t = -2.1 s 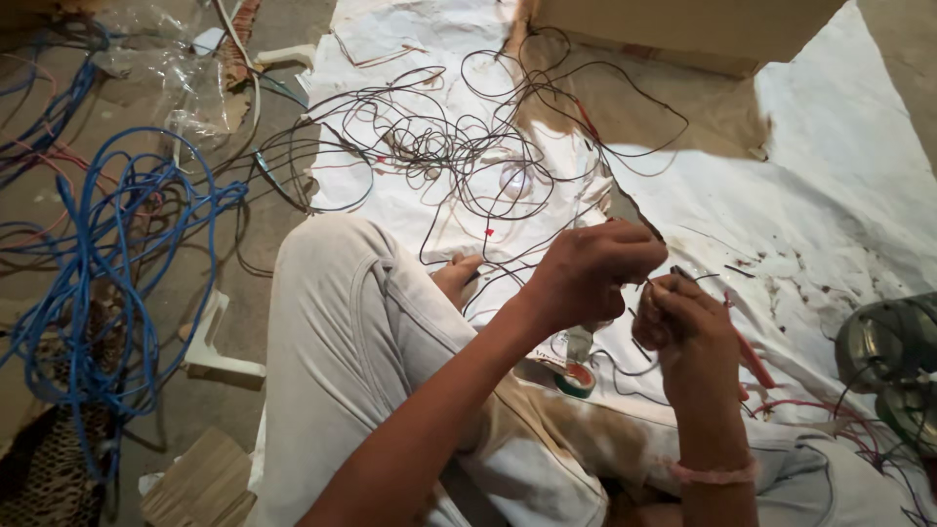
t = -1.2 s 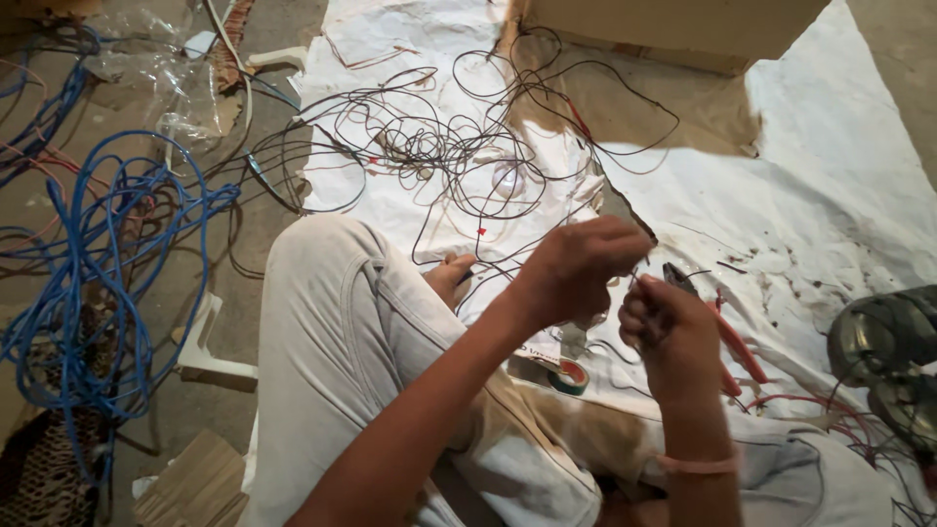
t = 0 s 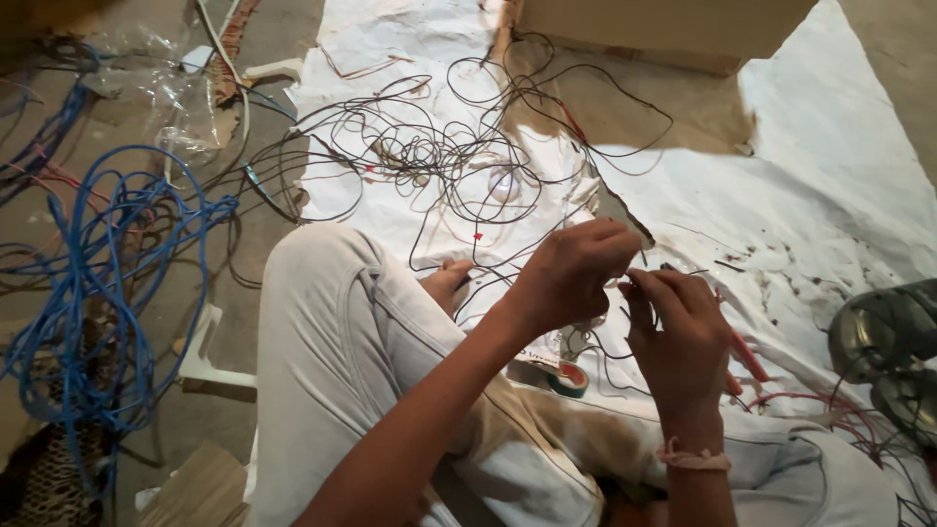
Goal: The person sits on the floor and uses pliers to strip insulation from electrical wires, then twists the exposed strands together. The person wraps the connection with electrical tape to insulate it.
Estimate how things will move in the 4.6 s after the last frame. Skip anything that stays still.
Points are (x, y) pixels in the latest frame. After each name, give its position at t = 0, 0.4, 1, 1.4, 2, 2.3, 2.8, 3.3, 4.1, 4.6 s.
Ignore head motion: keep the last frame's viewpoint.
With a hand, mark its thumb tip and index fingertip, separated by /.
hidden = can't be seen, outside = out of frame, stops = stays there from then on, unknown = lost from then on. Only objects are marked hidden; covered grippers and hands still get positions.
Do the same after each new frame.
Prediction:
thin black wire with twisted splice: (621, 278) (629, 281) (622, 271) (621, 276) (621, 278) (621, 283) (628, 277) (624, 270) (637, 277) (643, 287)
left hand: (606, 275)/(609, 258) (615, 274)/(615, 260) (601, 278)/(595, 260) (610, 275)/(604, 259) (599, 279)/(597, 264) (611, 282)/(616, 266) (610, 283)/(607, 262) (591, 269)/(599, 258) (625, 274)/(626, 267) (635, 276)/(625, 293)
right hand: (630, 287)/(635, 270) (648, 276)/(630, 286) (629, 279)/(638, 271) (627, 281)/(608, 287) (632, 283)/(636, 280) (634, 280)/(623, 299) (651, 275)/(635, 293) (631, 275)/(637, 273) (662, 273)/(647, 288) (666, 279)/(648, 297)

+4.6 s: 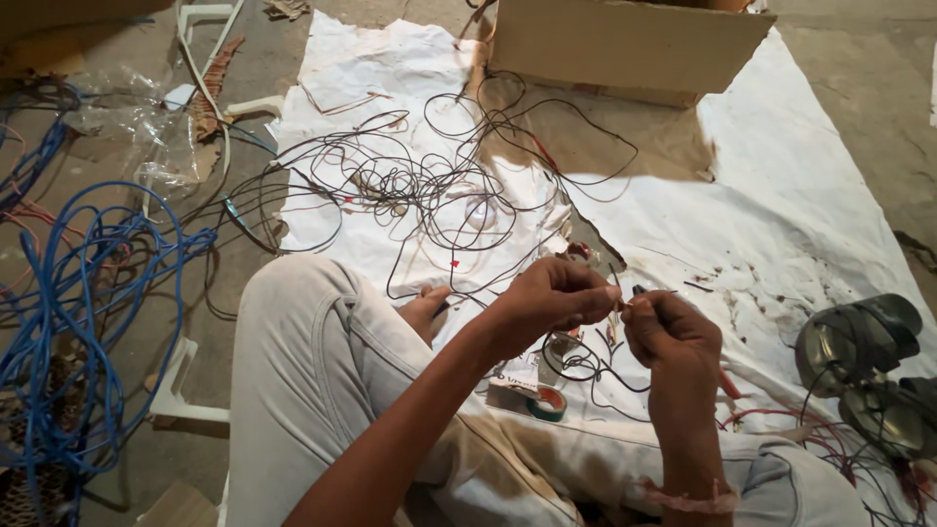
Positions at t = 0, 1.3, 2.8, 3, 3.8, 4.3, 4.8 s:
left hand: (612, 296)/(604, 312) (630, 298)/(616, 285) (622, 318)/(599, 269) (623, 324)/(604, 273) (615, 311)/(599, 263) (604, 306)/(597, 261) (608, 316)/(599, 264)
right hand: (642, 298)/(625, 316) (652, 297)/(639, 309) (634, 310)/(623, 298) (645, 297)/(631, 303) (630, 321)/(625, 306) (660, 313)/(633, 307) (637, 312)/(624, 313)

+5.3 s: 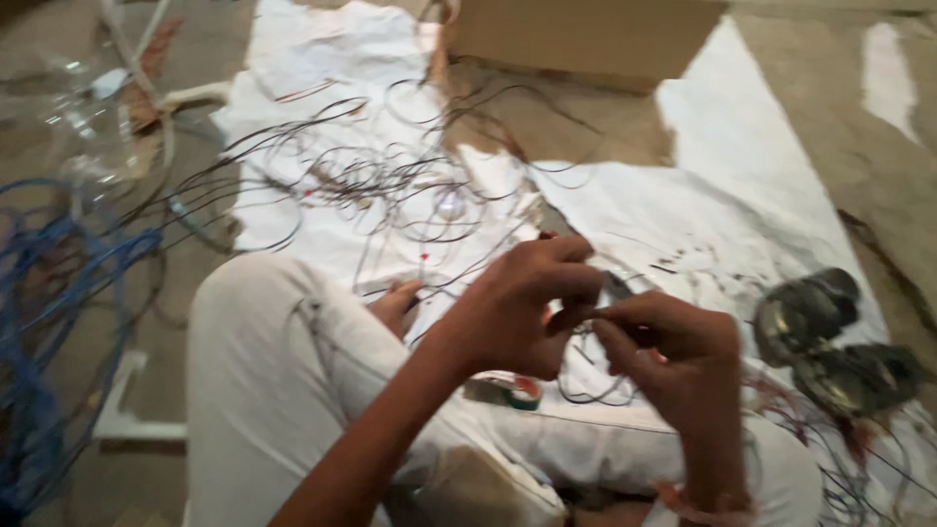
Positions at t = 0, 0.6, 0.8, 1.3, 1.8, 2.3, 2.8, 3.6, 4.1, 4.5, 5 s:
thin black wire with twisted splice: (591, 313) (570, 315) (565, 307) (562, 303) (565, 290) (568, 296) (564, 292) (589, 310) (589, 301) (594, 304) (598, 316)
left hand: (571, 325)/(563, 312) (561, 312)/(541, 320) (554, 294)/(537, 325) (557, 296)/(553, 313) (555, 286)/(559, 302) (553, 286)/(551, 300) (559, 287)/(555, 284) (580, 302)/(578, 301) (580, 294)/(577, 317) (583, 289)/(586, 313) (603, 320)/(579, 317)
right hand: (602, 328)/(608, 311) (565, 333)/(578, 323) (569, 329)/(580, 317) (572, 319)/(581, 303) (582, 310)/(579, 292) (576, 302)/(575, 270) (571, 299)/(577, 265) (585, 306)/(576, 319) (599, 307)/(601, 301) (607, 309)/(607, 297) (604, 316)/(608, 311)

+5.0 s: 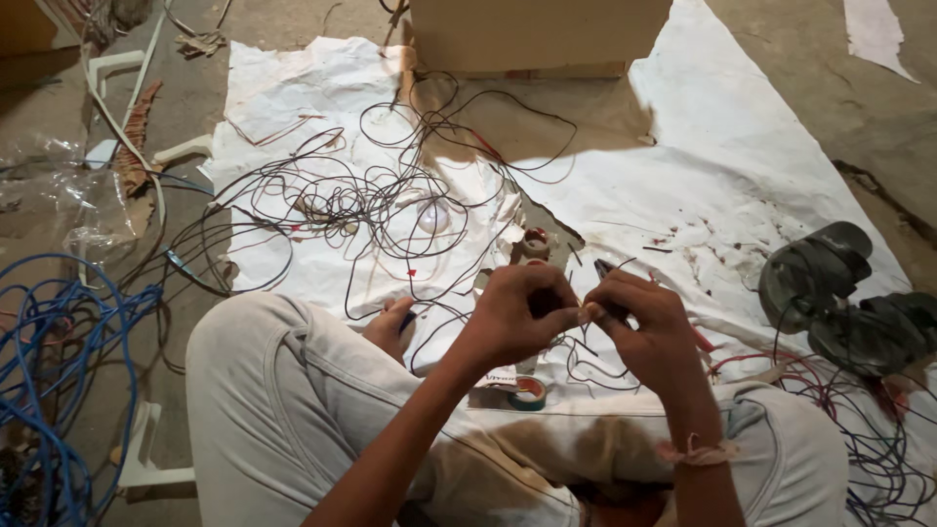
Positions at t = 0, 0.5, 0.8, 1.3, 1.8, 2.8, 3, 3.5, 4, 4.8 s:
thin black wire with twisted splice: (583, 312) (576, 289) (572, 289) (565, 291) (584, 288) (581, 295) (584, 291) (576, 301) (575, 286) (583, 296)
left hand: (587, 316)/(564, 315) (574, 301)/(551, 295) (566, 293)/(560, 315) (544, 292)/(549, 288) (566, 291)/(576, 285) (577, 306)/(560, 303) (570, 303)/(564, 298) (570, 306)/(575, 302) (566, 292)/(568, 280) (552, 327)/(568, 315)
right hand: (591, 311)/(594, 306) (592, 282)/(582, 299) (584, 288)/(584, 286) (572, 290)/(571, 313) (593, 279)/(581, 294) (591, 285)/(591, 309) (596, 287)/(607, 320) (582, 294)/(584, 316) (587, 279)/(581, 295) (584, 291)/(579, 293)

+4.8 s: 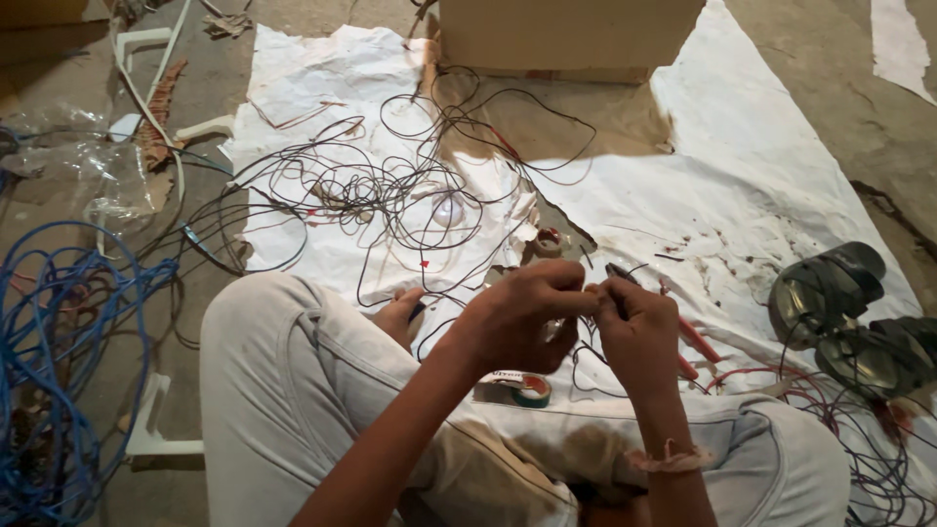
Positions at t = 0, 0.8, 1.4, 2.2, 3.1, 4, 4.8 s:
thin black wire with twisted splice: (597, 294) (586, 297) (589, 296) (597, 301) (570, 284) (591, 285) (589, 297)
left hand: (566, 322)/(584, 311) (578, 295)/(584, 320) (582, 318)/(574, 316) (592, 309)/(578, 313) (550, 287)/(559, 277) (568, 297)/(571, 293) (580, 279)/(592, 328)
right hand: (597, 290)/(591, 291) (596, 282)/(599, 286) (597, 286)/(592, 301) (604, 285)/(596, 316) (581, 296)/(578, 277) (589, 288)/(587, 294) (607, 285)/(608, 287)

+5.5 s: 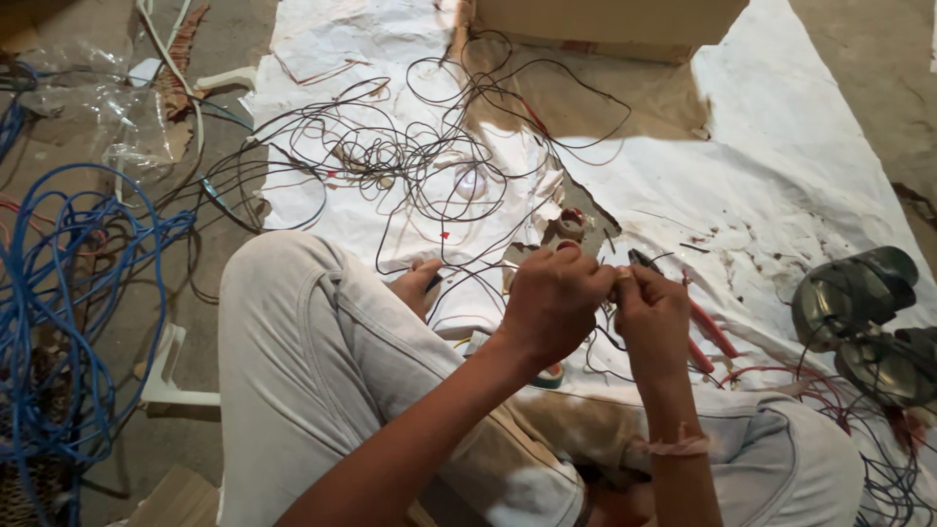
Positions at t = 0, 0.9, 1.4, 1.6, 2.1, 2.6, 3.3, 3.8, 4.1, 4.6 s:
thin black wire with twisted splice: (615, 277) (574, 219) (592, 209) (625, 223) (634, 248) (625, 258) (646, 283) (638, 302) (645, 303) (616, 265)
green electrical tape roll: (546, 375) (536, 377) (621, 287) (619, 279) (621, 288) (605, 294) (638, 284) (640, 324) (634, 325) (605, 281)
left hand: (595, 287)/(594, 289) (552, 234)/(556, 240) (572, 247)/(570, 234) (598, 274)/(605, 245) (602, 286)/(615, 251) (597, 288)/(604, 262) (604, 285)/(626, 275) (622, 311)/(639, 267) (620, 309)/(622, 294) (593, 266)/(587, 261)
right hand: (619, 268)/(609, 291) (543, 393)/(537, 373) (623, 321)/(630, 308) (598, 314)/(598, 301) (601, 325)/(610, 314) (595, 318)/(599, 308) (641, 296)/(655, 279) (636, 299)/(625, 287) (646, 291)/(619, 286) (589, 307)/(604, 285)

